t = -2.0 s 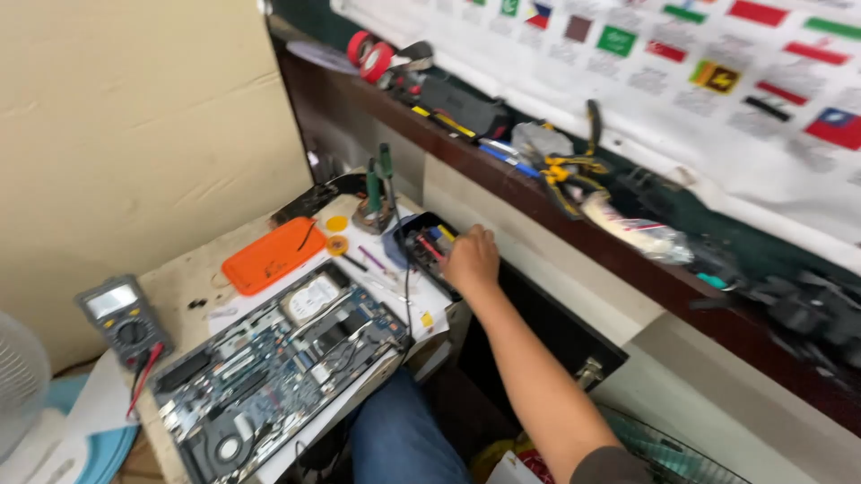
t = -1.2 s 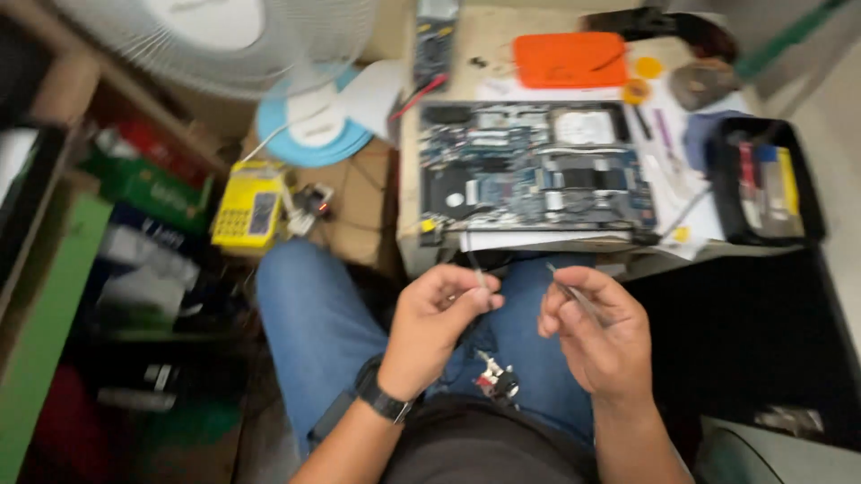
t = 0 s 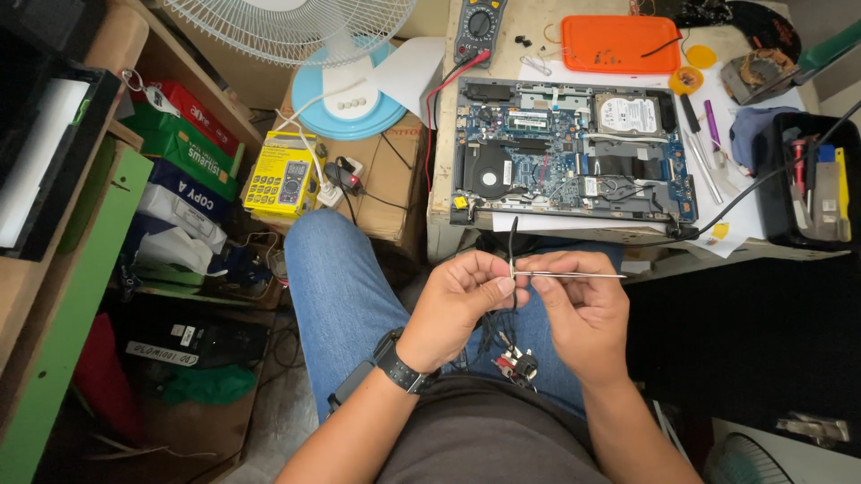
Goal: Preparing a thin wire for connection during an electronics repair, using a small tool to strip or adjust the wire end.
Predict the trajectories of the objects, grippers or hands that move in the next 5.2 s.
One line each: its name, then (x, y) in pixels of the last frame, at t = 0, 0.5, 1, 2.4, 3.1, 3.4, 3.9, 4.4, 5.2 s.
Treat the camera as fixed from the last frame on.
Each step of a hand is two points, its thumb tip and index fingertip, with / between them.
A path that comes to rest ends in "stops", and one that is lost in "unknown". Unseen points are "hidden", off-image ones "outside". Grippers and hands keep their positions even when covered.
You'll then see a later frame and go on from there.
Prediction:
metal tweezers: (570, 274) (567, 276) (567, 276) (542, 300) (528, 302) (531, 298) (574, 290) (565, 293) (554, 300)
left hand: (518, 280)/(515, 273) (515, 279)/(514, 273) (518, 280)/(515, 275) (499, 269)/(505, 276) (488, 273)/(496, 279) (487, 273)/(494, 279) (497, 284)/(504, 269) (504, 290)/(503, 288) (502, 289)/(508, 285)
right hand: (537, 276)/(553, 270) (536, 275)/(553, 269) (535, 277)/(552, 271) (517, 280)/(512, 281) (514, 285)/(504, 284) (516, 283)/(505, 280) (536, 278)/(535, 271) (532, 281)/(531, 282) (521, 288)/(521, 291)

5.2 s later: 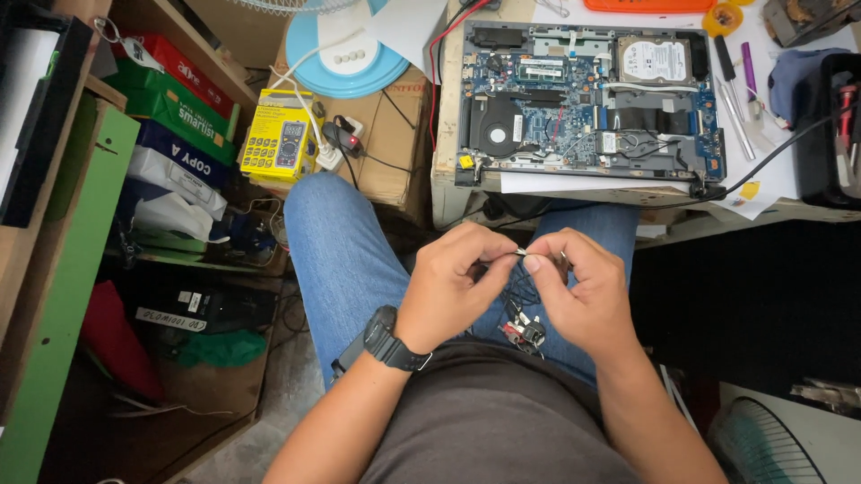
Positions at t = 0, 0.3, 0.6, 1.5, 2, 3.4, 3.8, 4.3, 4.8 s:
metal tweezers: (565, 266) (566, 263) (570, 260) (556, 259) (557, 260) (545, 266) (552, 261) (594, 236) (556, 255)
thin black cable with stripped end: (521, 251) (521, 251) (520, 250) (515, 256) (517, 254) (513, 258) (513, 258) (501, 243) (501, 242)
left hand: (510, 255)/(516, 250) (511, 255)/(518, 257) (511, 255)/(518, 249) (500, 255)/(510, 253) (504, 256)/(515, 241) (503, 249)/(510, 248) (505, 259)/(511, 259) (492, 249)/(499, 247) (494, 250)/(501, 245)
right hand: (530, 254)/(529, 258) (529, 254)/(530, 257) (534, 250)/(532, 255) (523, 249)/(520, 250) (528, 250)/(525, 251) (523, 254)/(519, 265) (521, 253)/(519, 257) (586, 235)/(556, 226) (523, 255)/(538, 250)

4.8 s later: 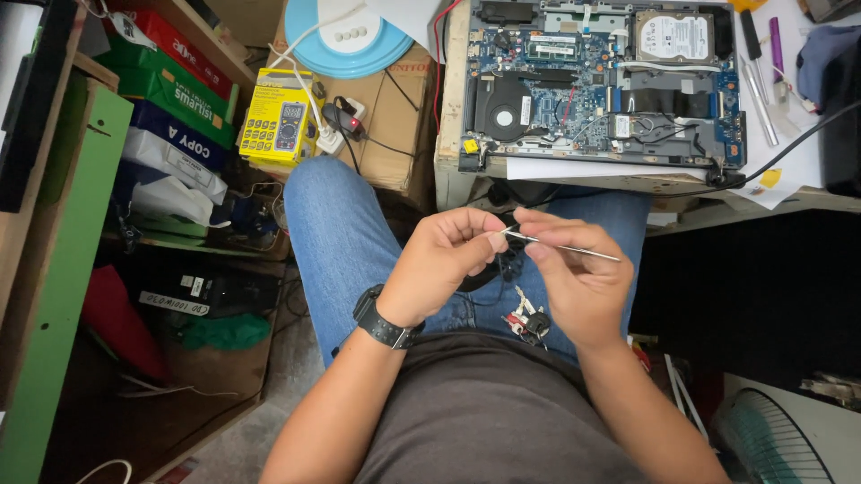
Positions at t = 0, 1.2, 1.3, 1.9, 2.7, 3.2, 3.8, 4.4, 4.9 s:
metal tweezers: (562, 246) (556, 246) (555, 245) (558, 243) (566, 230) (565, 230) (557, 227) (556, 228) (553, 240)
thin black cable with stripped end: (506, 231) (503, 231) (503, 231) (507, 237) (519, 242) (521, 246) (530, 255) (526, 259) (509, 242)
left hand: (498, 240)/(505, 235) (495, 237)/(501, 232) (495, 238)/(501, 232) (499, 239)/(509, 236) (519, 254)/(518, 232) (517, 257)/(520, 228) (519, 264)/(532, 242) (519, 261)/(530, 252) (500, 243)/(506, 249)
right hand: (528, 246)/(544, 241) (522, 245)/(533, 242) (521, 245)/(533, 242) (525, 245)/(540, 239) (540, 238)/(546, 226) (543, 238)/(546, 226) (544, 239)/(539, 213) (539, 241)/(537, 215) (561, 244)/(554, 223)

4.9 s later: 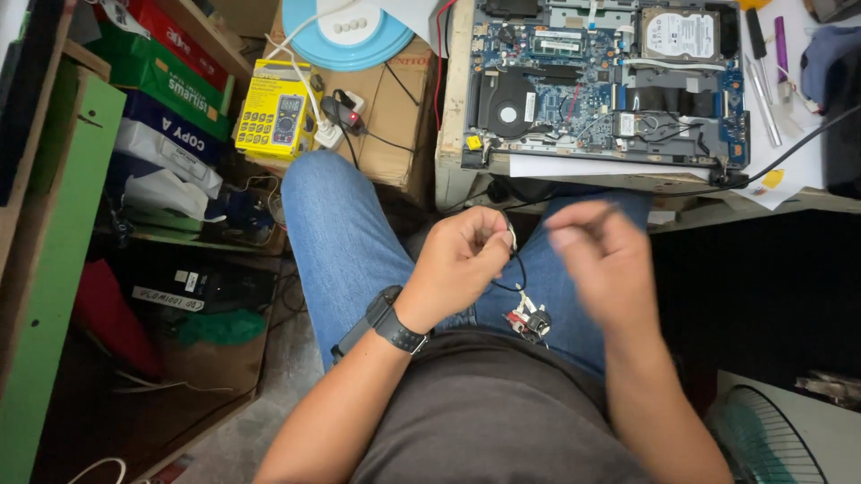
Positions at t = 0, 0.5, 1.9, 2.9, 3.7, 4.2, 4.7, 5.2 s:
left hand: (504, 240)/(509, 245) (508, 242)/(509, 246) (502, 245)/(506, 252) (509, 248)/(512, 243) (514, 250)/(521, 245) (518, 241)/(517, 242) (501, 234)/(505, 234) (504, 234)/(516, 221)
right hand: (564, 241)/(557, 220) (527, 244)/(523, 247) (523, 254)/(521, 252) (528, 249)/(527, 255) (530, 250)/(529, 253) (533, 247)/(530, 248) (527, 241)/(523, 243) (520, 241)/(521, 242)

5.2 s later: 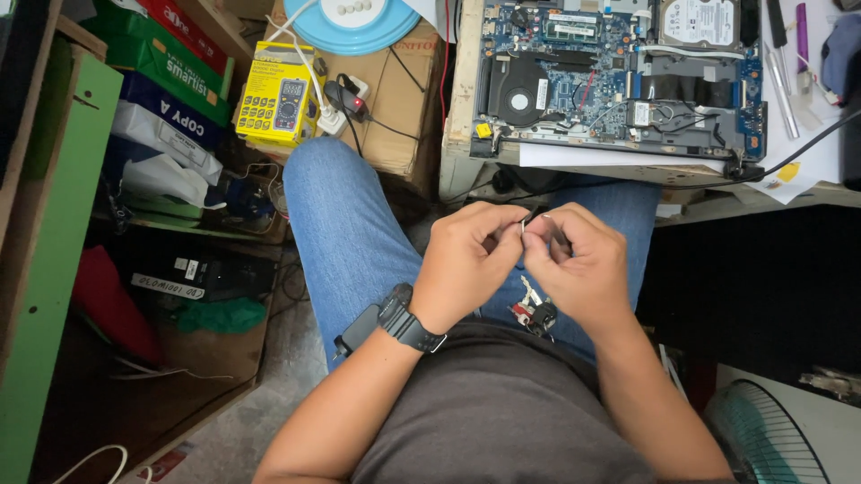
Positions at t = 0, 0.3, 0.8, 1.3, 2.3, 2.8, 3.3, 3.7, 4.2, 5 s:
metal tweezers: (558, 242) (555, 240) (562, 242) (559, 225) (565, 223) (564, 225) (559, 222) (569, 218) (573, 216) (583, 229)
left hand: (514, 227)/(527, 213) (515, 226)/(527, 213) (517, 226)/(530, 213) (511, 226)/(523, 215) (513, 234)/(521, 228) (515, 237)/(525, 233) (514, 234)/(524, 230) (516, 236)/(528, 232) (519, 239)/(530, 237) (525, 222)/(539, 219)
right hand: (530, 234)/(531, 235) (529, 232)/(529, 234) (536, 229)/(535, 232) (537, 228)/(532, 231) (541, 228)/(538, 228) (540, 229)/(534, 229) (540, 231)/(534, 233) (547, 227)/(541, 230) (536, 232)/(541, 220) (541, 220)/(544, 212)

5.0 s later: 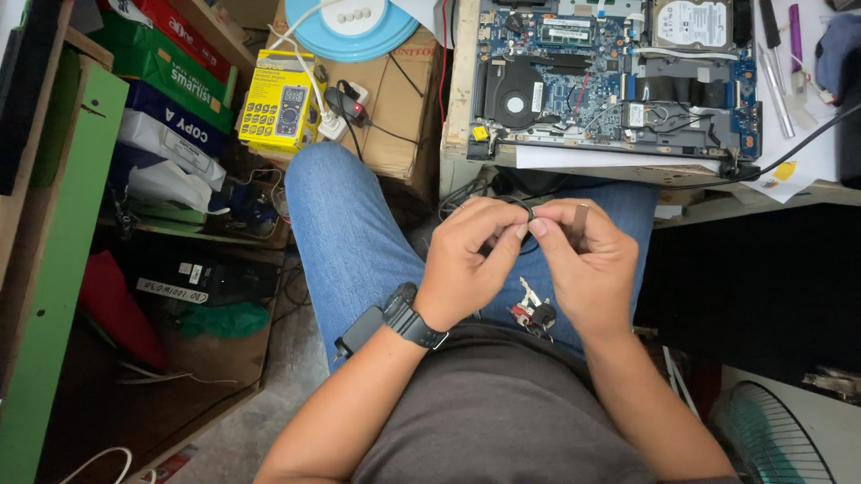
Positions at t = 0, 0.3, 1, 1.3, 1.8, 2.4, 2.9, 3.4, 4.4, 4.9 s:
metal tweezers: (579, 229) (571, 225) (577, 223) (584, 233) (567, 239) (566, 215) (562, 220) (561, 227) (580, 235) (572, 243)
thin black cable with stripped end: (530, 218) (529, 220) (530, 222) (534, 220) (532, 221) (533, 227) (530, 231) (528, 239) (527, 232) (532, 238)
left hand: (520, 222)/(534, 218) (519, 225)/(531, 227) (517, 225)/(524, 223) (520, 222)/(535, 220) (521, 226)/(533, 224) (519, 228)/(527, 225) (520, 229)/(526, 222) (516, 235)/(525, 230) (517, 227)/(526, 228) (522, 237)/(530, 240)
right hand: (537, 220)/(539, 212) (541, 221)/(540, 222) (542, 219)/(541, 217) (542, 223)/(546, 219) (540, 226)/(542, 225) (543, 229)/(539, 232) (538, 231)/(535, 232) (538, 238)/(534, 243) (549, 230)/(540, 227) (541, 240)/(544, 247)

